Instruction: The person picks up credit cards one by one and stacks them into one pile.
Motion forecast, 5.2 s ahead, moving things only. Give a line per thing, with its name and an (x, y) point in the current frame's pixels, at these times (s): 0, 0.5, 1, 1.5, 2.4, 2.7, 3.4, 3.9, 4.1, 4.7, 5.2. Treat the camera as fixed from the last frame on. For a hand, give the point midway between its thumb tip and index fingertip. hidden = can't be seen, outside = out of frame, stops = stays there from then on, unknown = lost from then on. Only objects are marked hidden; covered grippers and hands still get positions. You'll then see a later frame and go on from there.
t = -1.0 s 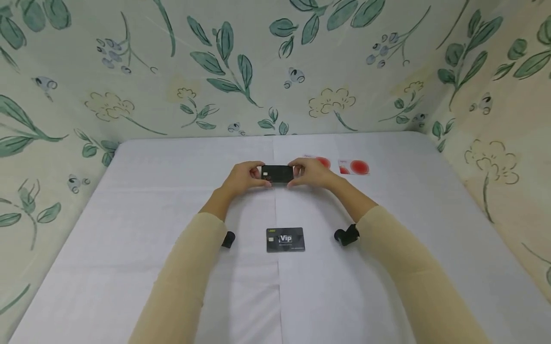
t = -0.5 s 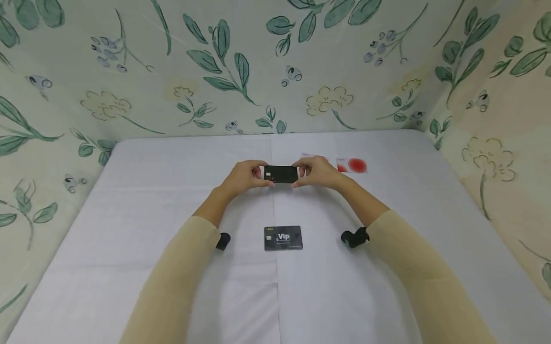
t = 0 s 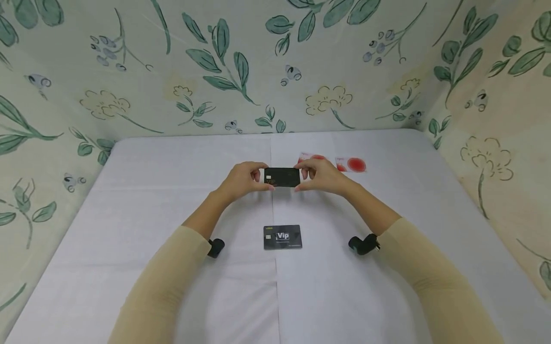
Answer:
black card with gold lettering: (282, 177) (282, 182) (285, 190) (284, 209) (285, 223) (285, 227) (283, 233) (283, 236) stops
left hand: (275, 179) (275, 184) (276, 193) (275, 212) (275, 229) (276, 231) (275, 237) (275, 241) stops
right hand: (299, 180) (301, 185) (305, 194) (305, 212) (305, 227) (305, 230) (302, 237) (300, 239) stops

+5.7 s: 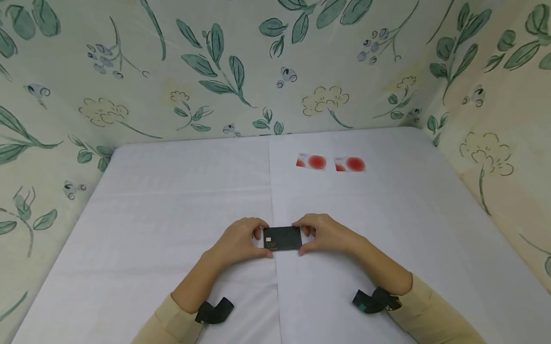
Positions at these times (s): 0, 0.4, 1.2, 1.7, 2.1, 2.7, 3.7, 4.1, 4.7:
left hand: (275, 243) (275, 242) (277, 219) (287, 196) (295, 180) (307, 165) (310, 171) (306, 174) (302, 173)
right hand: (299, 242) (301, 240) (309, 216) (317, 197) (320, 185) (325, 171) stops

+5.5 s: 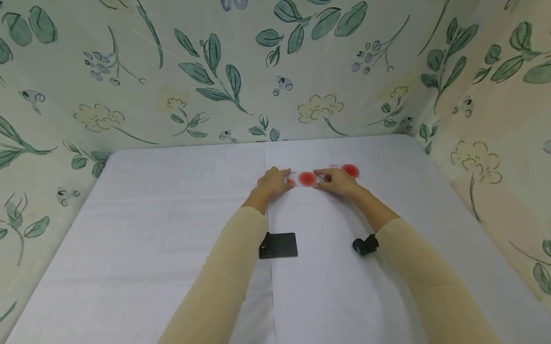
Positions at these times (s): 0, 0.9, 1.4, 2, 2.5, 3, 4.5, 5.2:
white card with red circle: (302, 179) (302, 181) (303, 181) (301, 180) (300, 180) (297, 179) (286, 176) (284, 176)
left hand: (297, 178) (295, 180) (295, 179) (295, 178) (295, 179) (292, 180) (280, 177) (277, 178)
right hand: (319, 180) (320, 181) (320, 179) (318, 179) (314, 181) (314, 181) (303, 178) (301, 178)

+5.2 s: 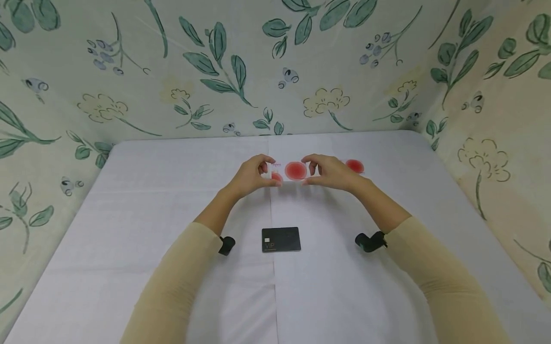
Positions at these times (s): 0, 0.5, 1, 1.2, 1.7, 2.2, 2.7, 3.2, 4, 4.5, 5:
white card with red circle: (288, 171) (289, 173) (289, 175) (289, 175) (290, 177) (287, 182) (287, 189) (288, 198) (285, 212) (284, 217) (283, 224)
left hand: (282, 173) (281, 175) (281, 177) (281, 178) (281, 180) (279, 185) (277, 194) (277, 203) (274, 217) (273, 223) (272, 230)
right hand: (306, 173) (307, 176) (308, 178) (308, 178) (309, 181) (308, 185) (308, 192) (308, 201) (307, 214) (306, 221) (305, 228)

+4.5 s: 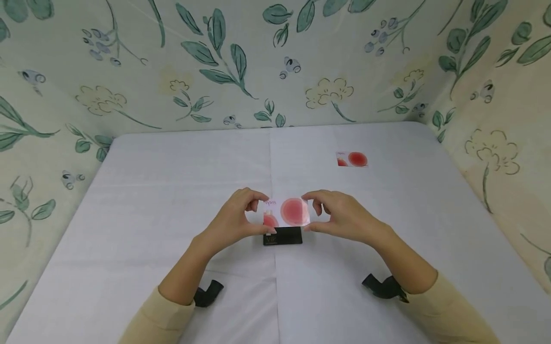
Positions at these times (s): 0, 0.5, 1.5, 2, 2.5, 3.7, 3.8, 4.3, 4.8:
white card with red circle: (286, 212) (285, 219) (282, 225) (282, 227) (282, 228) (281, 232) stops
left hand: (274, 218) (273, 225) (271, 231) (272, 232) stops
right hand: (308, 216) (307, 223) (304, 230) (303, 231) (303, 232) (300, 236) stops

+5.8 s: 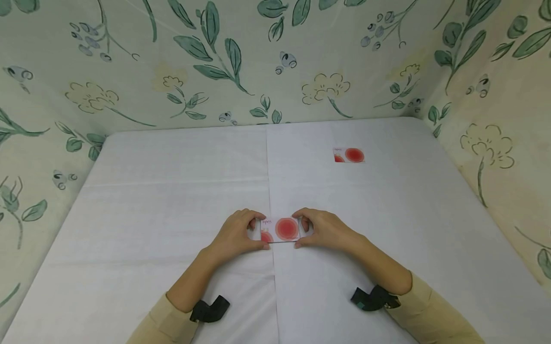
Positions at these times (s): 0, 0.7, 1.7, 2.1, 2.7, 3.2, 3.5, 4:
left hand: (271, 235) (271, 232) (275, 216) (270, 202) (278, 187) (291, 174) (297, 170) (318, 161)
right hand: (298, 233) (299, 231) (306, 213) (309, 204) (319, 192) (333, 178) (340, 173) (358, 165)

